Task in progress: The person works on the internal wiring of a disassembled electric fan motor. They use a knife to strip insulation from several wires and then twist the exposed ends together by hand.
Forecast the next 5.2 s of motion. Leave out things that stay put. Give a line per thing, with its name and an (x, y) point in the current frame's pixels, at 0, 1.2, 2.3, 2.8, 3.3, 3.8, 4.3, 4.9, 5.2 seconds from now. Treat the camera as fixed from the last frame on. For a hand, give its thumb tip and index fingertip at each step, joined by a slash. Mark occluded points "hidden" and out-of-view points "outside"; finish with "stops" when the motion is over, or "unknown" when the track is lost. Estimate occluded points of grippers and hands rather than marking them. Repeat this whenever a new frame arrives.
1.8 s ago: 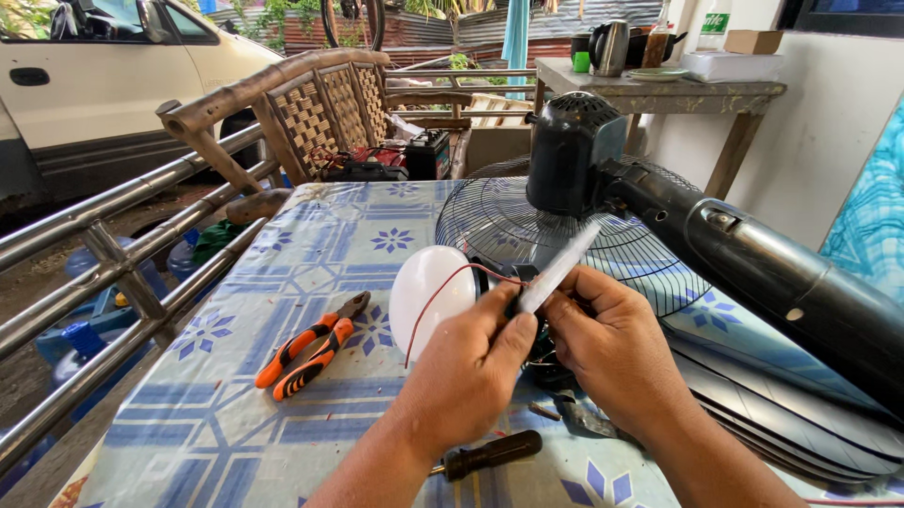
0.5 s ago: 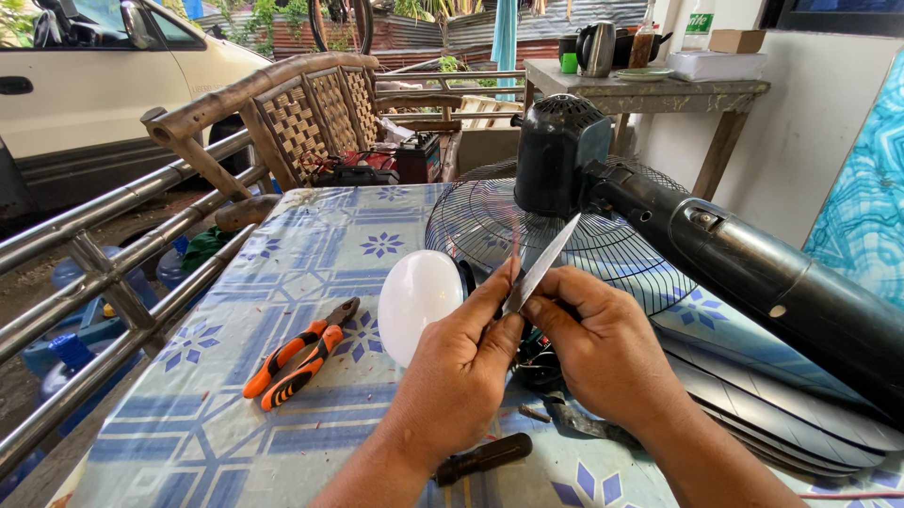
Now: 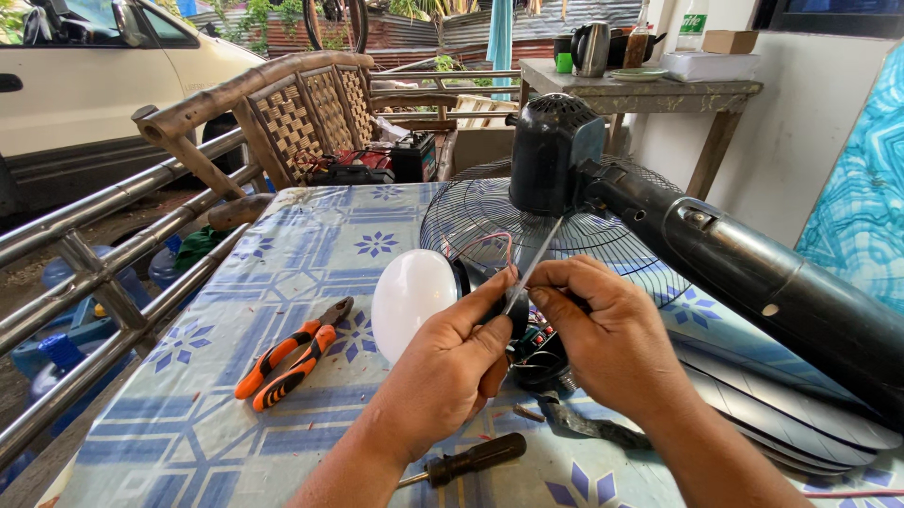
steel knife: (533, 267) hidden (508, 274) (566, 291) (552, 283) (552, 296) (538, 289) (561, 294) (553, 285)
thin red wire: (504, 240) (523, 318) (525, 283) (531, 273) (512, 283) (512, 287) (510, 282) (527, 281) (529, 281)
left hand: (509, 322)/(520, 276) (464, 295)/(463, 237) (482, 311)/(470, 278) (514, 325)/(516, 305) (508, 328)/(501, 335) (507, 330)/(495, 334) (492, 323)/(475, 328) (518, 337)/(503, 341) (508, 333)/(505, 307)
right hand: (535, 296)/(528, 288) (524, 331)/(530, 331) (536, 293)/(523, 292) (546, 283)/(530, 290) (529, 299)/(510, 303) (533, 305)/(515, 304) (539, 299)/(521, 308) (553, 293)/(530, 298) (549, 298)/(530, 306)

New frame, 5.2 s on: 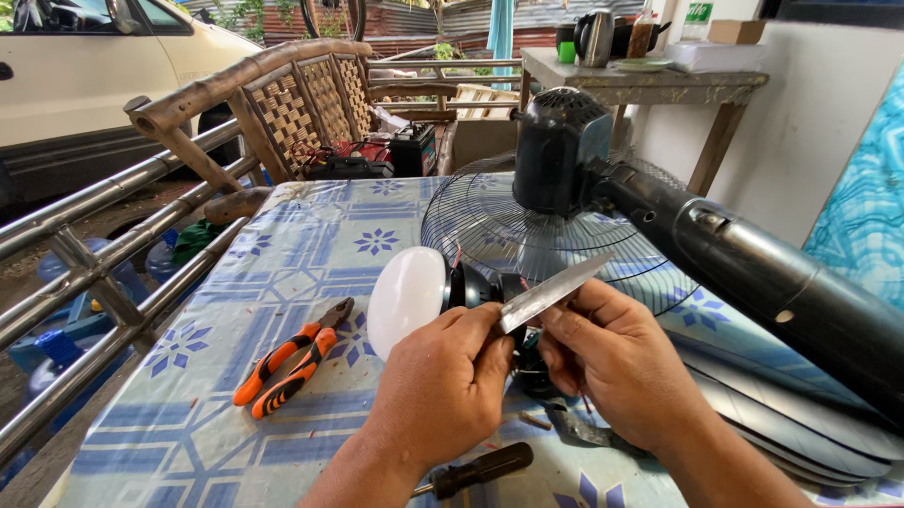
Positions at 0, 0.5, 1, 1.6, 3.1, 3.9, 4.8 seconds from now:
steel knife: (551, 292) (569, 295) (565, 296) (547, 242) (535, 284) (530, 287) (549, 284)
thin red wire: (525, 286) (527, 292) (526, 293) (512, 242) (503, 277) (496, 280) (505, 284)
left hand: (504, 343)/(501, 315) (516, 350)/(516, 328) (518, 349)/(515, 328) (505, 297)/(502, 296) (489, 322)/(466, 334) (483, 320)/(457, 338) (510, 328)/(507, 292)
right hand: (547, 305)/(526, 312) (547, 307)/(527, 303) (545, 307)/(522, 306) (534, 259)/(517, 257) (521, 291)/(504, 292) (517, 302)/(501, 302) (521, 297)/(509, 295)

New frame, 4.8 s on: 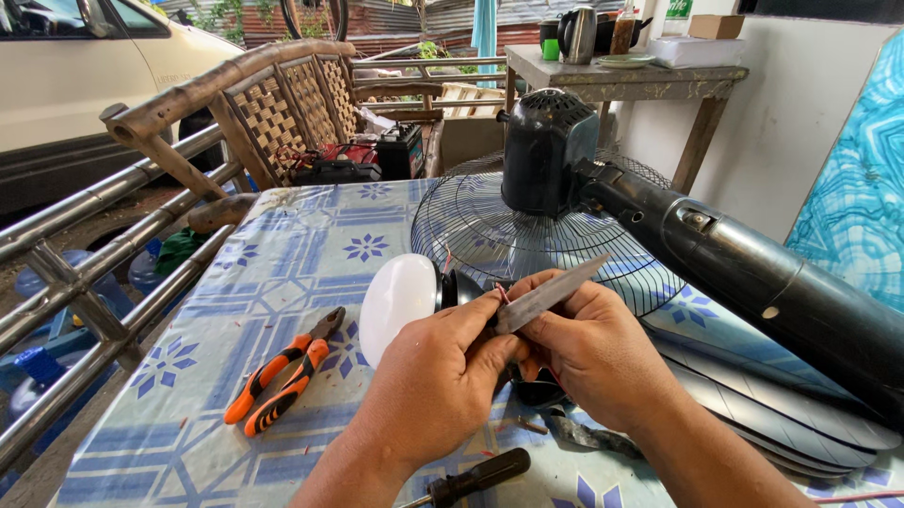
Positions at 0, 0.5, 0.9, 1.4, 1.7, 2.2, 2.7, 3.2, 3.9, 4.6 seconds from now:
steel knife: (548, 295) (542, 302) (540, 299) (408, 218) (449, 229) (455, 252) (542, 290) (530, 292) (442, 222) (455, 233)
thin red wire: (503, 295) (498, 300) (495, 294) (515, 299) (490, 310) (492, 321) (499, 294) (500, 291) (504, 302) (492, 314)
left hand: (510, 341)/(505, 303) (501, 339)/(502, 286) (498, 334)/(491, 287) (410, 266)/(401, 252) (461, 310)/(464, 313) (476, 304)/(483, 319) (500, 334)/(491, 344) (491, 329)/(469, 346) (467, 311)/(466, 318) (477, 305)/(476, 321)
right hand: (520, 308)/(508, 305) (516, 317)/(504, 310) (516, 310)/(508, 314) (536, 301)/(537, 305) (510, 316)/(502, 321) (505, 325)/(493, 332) (524, 306)/(504, 307) (530, 306)/(511, 310) (522, 309)/(506, 314) (511, 325)/(497, 321)

